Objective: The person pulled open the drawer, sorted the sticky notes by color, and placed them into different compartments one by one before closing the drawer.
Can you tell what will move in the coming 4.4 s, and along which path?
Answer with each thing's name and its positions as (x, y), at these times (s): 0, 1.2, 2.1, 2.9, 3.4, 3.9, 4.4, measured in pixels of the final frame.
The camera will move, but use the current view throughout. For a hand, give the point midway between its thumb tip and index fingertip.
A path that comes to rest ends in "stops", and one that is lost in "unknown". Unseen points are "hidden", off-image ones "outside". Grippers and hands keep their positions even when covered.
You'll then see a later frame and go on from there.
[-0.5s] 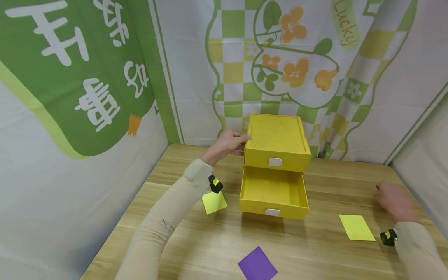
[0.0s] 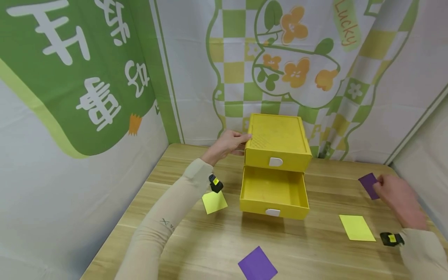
purple sticky note: (370, 186) (339, 171) (306, 174) (284, 182) (287, 194) stops
right hand: (370, 186) (341, 172) (310, 178) (287, 187) (290, 191) (280, 200) (261, 226)

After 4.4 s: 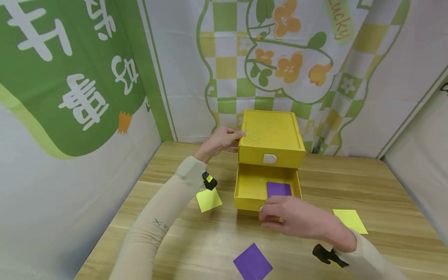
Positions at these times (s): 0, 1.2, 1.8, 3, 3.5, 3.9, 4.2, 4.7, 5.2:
purple sticky note: (253, 263) (252, 265) (252, 265) (250, 267) (250, 266) (249, 262) (250, 247) (257, 203) (258, 186)
right hand: (255, 225) (237, 248) (240, 249) (242, 248) (241, 246) (242, 243) (246, 229) (258, 190) (260, 175)

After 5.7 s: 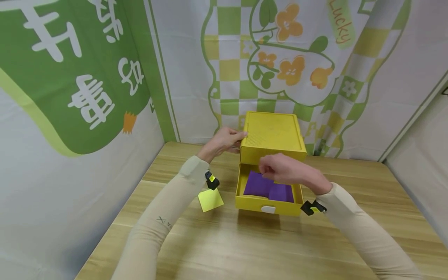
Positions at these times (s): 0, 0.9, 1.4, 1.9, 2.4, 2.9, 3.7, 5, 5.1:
yellow middle drawer with white handle: (269, 195) (269, 195) (269, 195) (269, 195) (269, 194) (270, 194) (271, 191) (270, 178) (270, 178)
right hand: (257, 175) (251, 180) (248, 191) (249, 208) (250, 214) (254, 212) (257, 205) (256, 182) (256, 181)

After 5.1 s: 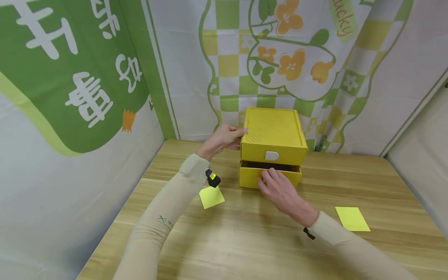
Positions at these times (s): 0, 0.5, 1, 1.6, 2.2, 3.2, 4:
yellow bottom drawer with white handle: hidden (265, 182) (265, 182) (265, 182) (266, 183) (266, 186) (267, 205)
right hand: (257, 178) (256, 172) (257, 176) (253, 185) (253, 186) (252, 190) (250, 225)

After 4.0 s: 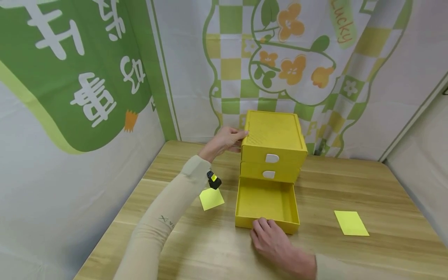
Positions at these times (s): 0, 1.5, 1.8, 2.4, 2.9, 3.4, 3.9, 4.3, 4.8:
yellow sticky note: (351, 223) (351, 223) (351, 223) (351, 223) (351, 224) (352, 224) (351, 225) (345, 214) (341, 198)
right hand: (250, 227) (309, 205) (326, 203) (337, 209) (335, 212) (339, 213) (338, 212) (335, 201) (331, 187)

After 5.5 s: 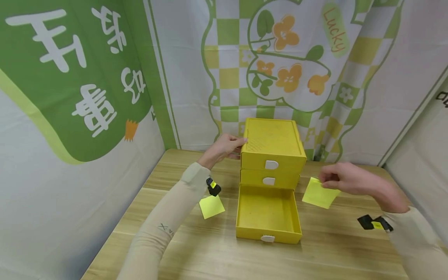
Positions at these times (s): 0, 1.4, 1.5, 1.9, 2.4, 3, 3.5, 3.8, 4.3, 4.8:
yellow sticky note: (321, 194) (283, 217) (283, 218) (285, 217) (284, 218) (281, 223) stops
left hand: (241, 142) (241, 142) (241, 142) (241, 142) (241, 142) (241, 142) (240, 142) (240, 143) (236, 145) (222, 169)
right hand: (314, 185) (274, 208) (275, 209) (276, 211) (276, 211) (280, 196) (292, 168) (295, 156) (294, 146) (293, 140)

